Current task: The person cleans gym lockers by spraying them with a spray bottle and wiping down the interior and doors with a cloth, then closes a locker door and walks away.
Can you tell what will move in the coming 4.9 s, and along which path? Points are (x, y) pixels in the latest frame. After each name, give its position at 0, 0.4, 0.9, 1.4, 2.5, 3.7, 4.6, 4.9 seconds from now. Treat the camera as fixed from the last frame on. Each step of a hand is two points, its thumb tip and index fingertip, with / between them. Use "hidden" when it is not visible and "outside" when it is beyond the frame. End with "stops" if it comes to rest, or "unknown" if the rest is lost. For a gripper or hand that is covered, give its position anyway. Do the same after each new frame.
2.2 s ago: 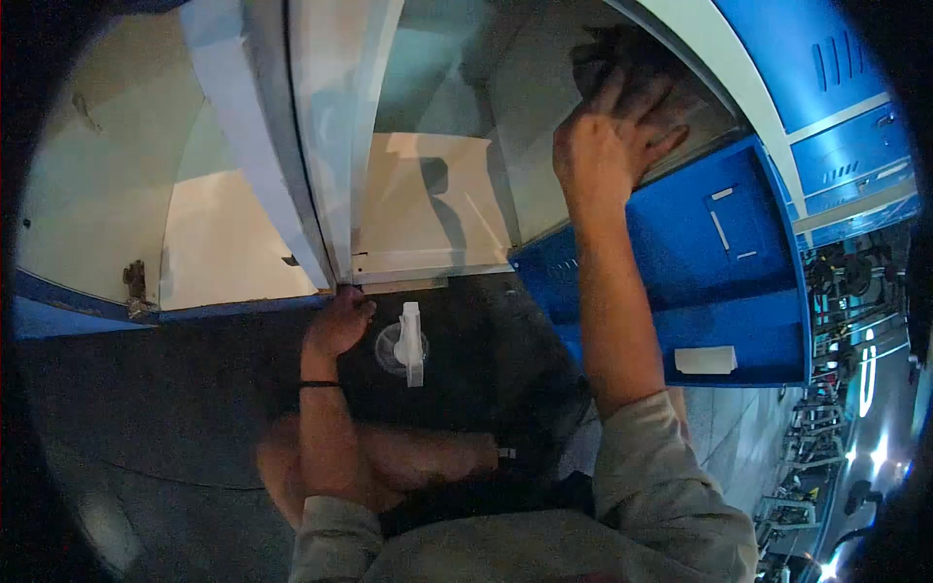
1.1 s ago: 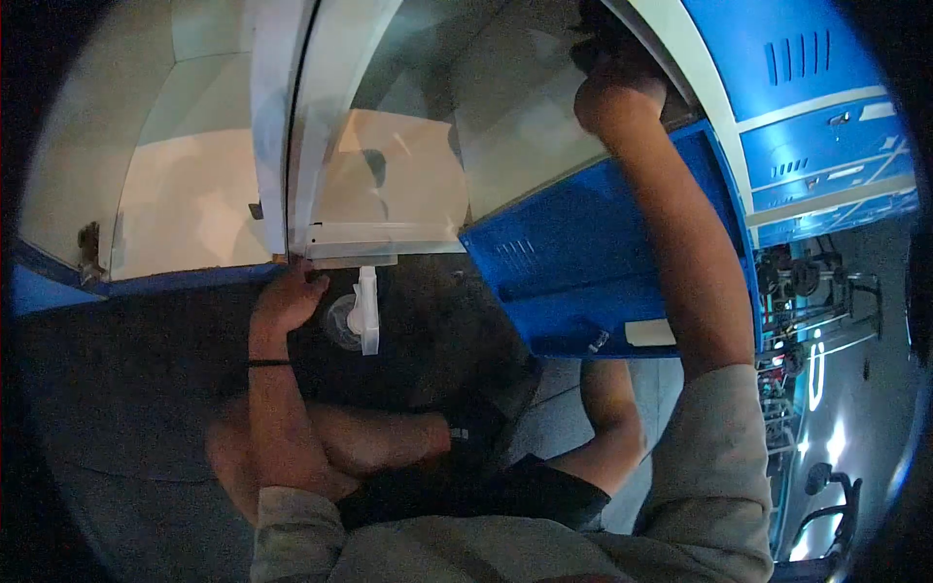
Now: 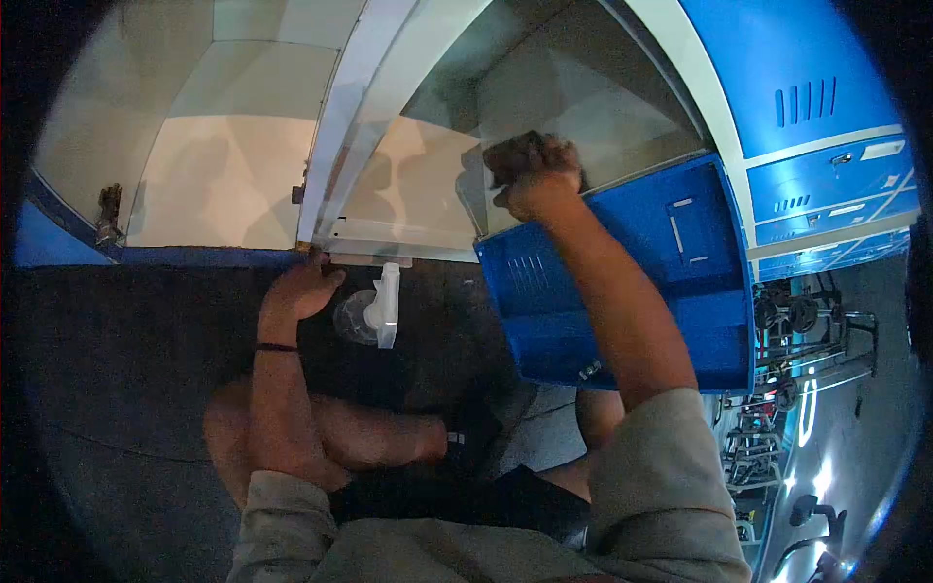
gray-brown cleaning cloth: (516, 156) (590, 41) (537, 23) (473, 86) (442, 131) (436, 232) (353, 222) (460, 239)
clear spray bottle with white nozzle: (370, 310) (370, 310) (370, 310) (370, 310) (370, 310) (388, 308) (301, 336) (297, 331)
left hand: (340, 275)/(321, 255) (342, 273)/(323, 255) (340, 278)/(322, 263) (331, 278)/(320, 263) (338, 281)/(322, 267) (401, 336)/(383, 276) (325, 344)/(318, 307) (319, 336)/(311, 298)
right hand: (516, 193)/(507, 151) (573, 61)/(579, 40) (529, 35)/(537, 11) (470, 99)/(486, 78) (405, 156)/(427, 132) (408, 271)/(426, 244) (346, 266)/(352, 240) (436, 264)/(451, 243)

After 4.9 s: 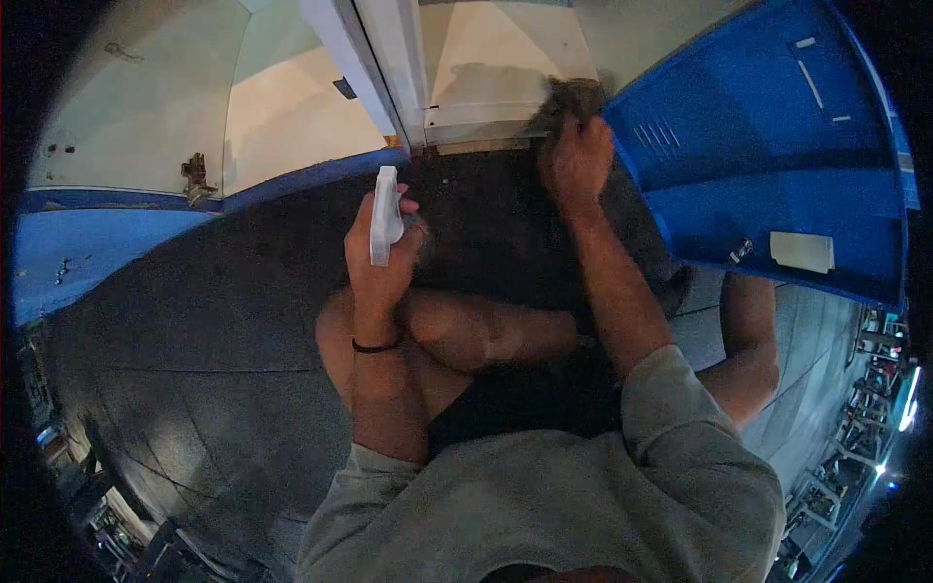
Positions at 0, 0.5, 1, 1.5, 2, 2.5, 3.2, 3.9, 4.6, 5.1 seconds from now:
gray-brown cleaning cloth: (570, 108) (448, 108) (583, 109) (449, 107) (455, 114) (490, 180) (571, 160) (756, 325) (785, 393) (775, 395)
clear spray bottle with white nozzle: (397, 224) (398, 221) (400, 213) (396, 211) (395, 214) (395, 212) (392, 213) (398, 250) (612, 514) (531, 162)
blue locker door number 10: (765, 168) (765, 168) (765, 168) (765, 168) (765, 168) (765, 168) (765, 168) (757, 138) (854, 261) (620, 18)
left hand: (416, 225)/(402, 188) (414, 223)/(402, 188) (417, 216)/(403, 183) (409, 215)/(398, 182) (410, 217)/(398, 184) (411, 216)/(398, 181) (405, 216)/(396, 179) (412, 250)/(383, 202) (668, 544)/(704, 518) (590, 117)/(567, 64)
right hand: (549, 138)/(561, 113) (434, 160)/(434, 126) (566, 140)/(583, 108) (429, 150)/(435, 121) (438, 155)/(440, 119) (487, 167)/(488, 147) (553, 168)/(570, 148) (763, 299)/(782, 258) (764, 421)/(827, 357) (788, 406)/(787, 366)

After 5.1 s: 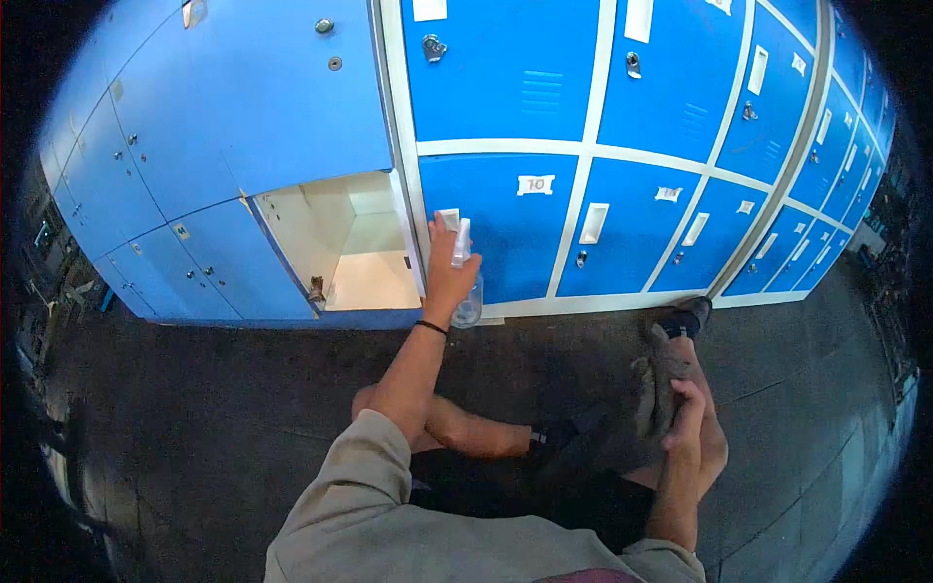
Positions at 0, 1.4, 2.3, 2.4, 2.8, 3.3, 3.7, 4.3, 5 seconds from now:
gray-brown cleaning cloth: (660, 382) (732, 540) (704, 553) (710, 550) (720, 537) (721, 451) (695, 335) (758, 166) outside
clear spray bottle with white nozzle: (465, 280) (571, 245) (729, 219) (710, 212) (647, 162) (483, 5) (508, 153) (472, 130) (412, 215)
left hand: (476, 256)/(466, 242) (598, 222)/(597, 209) (735, 219)/(730, 211) (716, 211)/(708, 200) (646, 116)/(633, 93) outside (512, 115)/(505, 114) (482, 118)/(476, 100) (420, 205)/(412, 184)
right hand: (673, 381)/(662, 360) (728, 543)/(742, 539) (692, 548)/(702, 547) (697, 545)/(706, 543) (714, 521)/(726, 518) (710, 444)/(714, 439) (704, 334)/(704, 328) (776, 163)/(765, 163) outside

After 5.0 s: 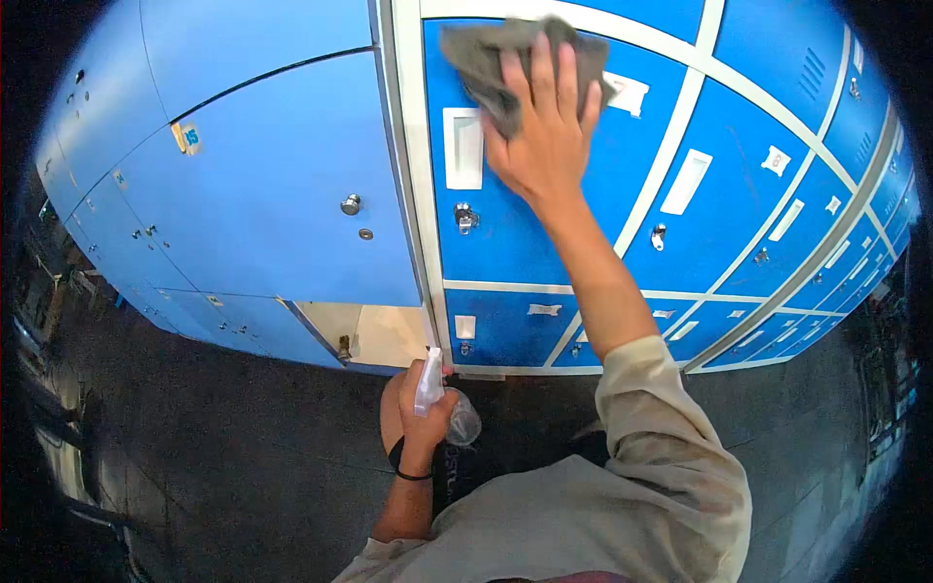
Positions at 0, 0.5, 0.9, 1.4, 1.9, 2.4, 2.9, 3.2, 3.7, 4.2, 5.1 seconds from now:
gray-brown cleaning cloth: (518, 66) (469, 73) (466, 67) (465, 108) (547, 51) (540, 142) (568, 135) (554, 189) (613, 147) (548, 172) (516, 223)
clear spray bottle with white nozzle: (448, 404) (454, 410) (458, 413) (459, 408) (460, 424) (450, 434) (462, 437) (472, 438) (483, 441) (480, 437) (457, 443)
left hand: (453, 393)/(447, 374) (458, 399)/(452, 380) (463, 403)/(457, 382) (462, 401)/(456, 381) (466, 410)/(457, 392) (456, 419)/(448, 400) (469, 422)/(462, 404) (478, 426)/(470, 408) (489, 428)/(483, 411) (486, 426)/(480, 408) (460, 436)/(453, 413)
right hand: (485, 131)/(500, 68) (463, 137)/(472, 63) (456, 128)/(469, 60) (480, 151)/(479, 89) (515, 105)/(528, 49) (519, 180)/(528, 132) (539, 184)/(554, 138) (538, 221)/(544, 180) (578, 190)/(600, 150) (544, 222)/(553, 174) (523, 257)/(521, 228)

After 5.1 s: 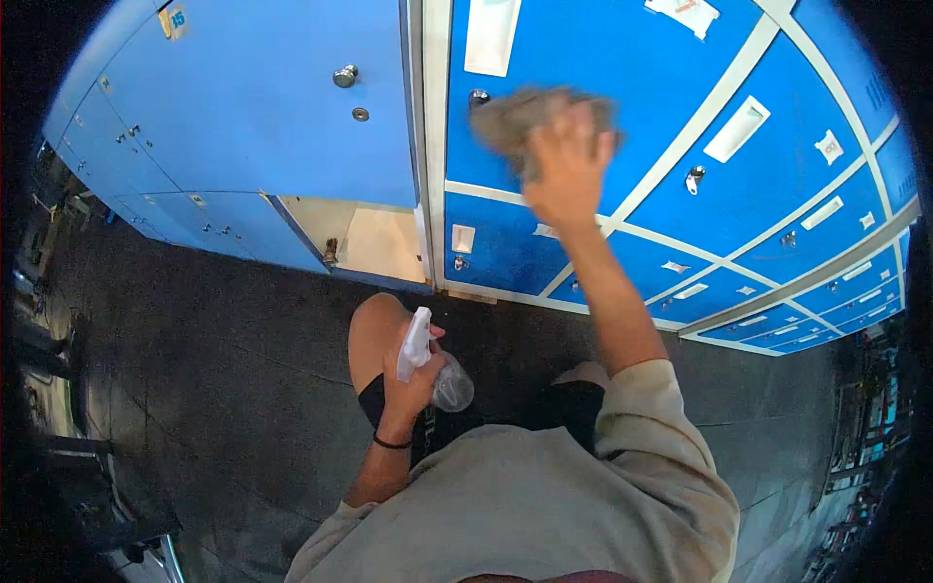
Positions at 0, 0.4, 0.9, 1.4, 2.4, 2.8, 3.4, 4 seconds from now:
gray-brown cleaning cloth: (539, 127) (534, 140) (547, 125) (572, 133) (525, 174) (462, 175) (534, 4) outside
clear spray bottle with white nozzle: (437, 369) (431, 372) (437, 366) (439, 366) (413, 376) stops
left hand: (441, 361)/(437, 334) (435, 361)/(429, 335) (440, 358)/(435, 331) (440, 363)/(436, 333) (416, 366)/(409, 340) (412, 370)/(402, 346) (412, 369)/(404, 346) (416, 364)/(404, 343)
right hand: (542, 166)/(545, 132) (527, 179)/(526, 148) (538, 165)/(544, 127) (563, 170)/(571, 129) (508, 208)/(512, 179) (459, 205)/(451, 172) (514, 54)/outside outside

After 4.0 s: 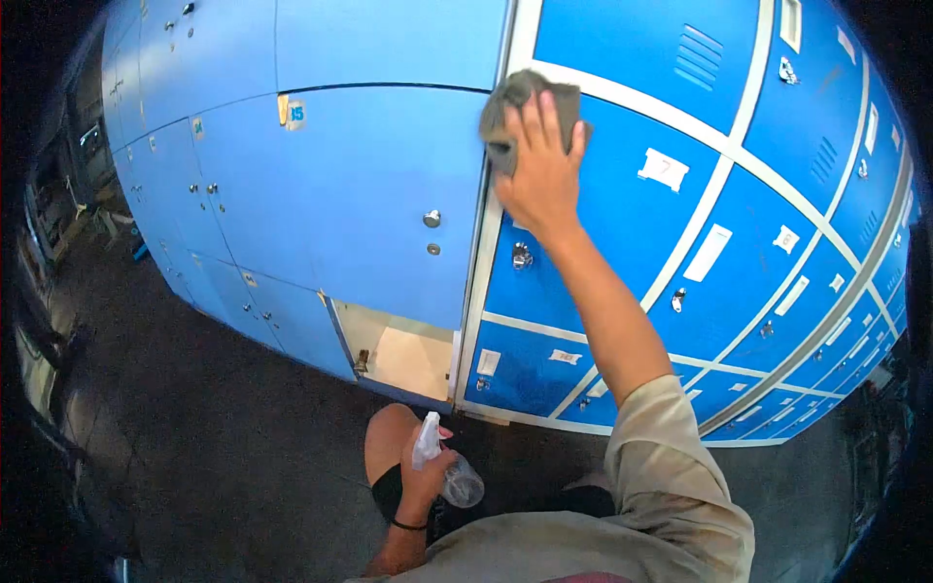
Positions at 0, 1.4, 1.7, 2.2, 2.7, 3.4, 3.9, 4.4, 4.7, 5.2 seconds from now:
gray-brown cleaning cloth: (529, 120) (686, 512) (697, 484) (759, 388) (684, 337) (714, 308) (645, 336) (616, 348) (679, 350) (622, 349)
clear spray bottle with white nozzle: (449, 468) (724, 302) (715, 361) (676, 385) (618, 449) (579, 464) (579, 469) (567, 474) (559, 475) (566, 472)
left hand: (454, 453)/(446, 435) (739, 283)/(733, 274) (727, 341)/(722, 334) (683, 376)/(683, 362) (624, 444)/(622, 424) (584, 454)/(581, 429) (583, 457)/(582, 440) (570, 463)/(570, 443) (561, 465)/(561, 441) (570, 461)/(570, 439)
right hand: (508, 162)/(509, 105) (682, 506)/(678, 502) (705, 479)/(699, 477) (756, 391)/(755, 385) (672, 363)/(684, 328) (689, 333)/(709, 304) (643, 359)/(653, 330) (615, 371)/(628, 341) (648, 366)/(670, 350) (619, 374)/(639, 343)

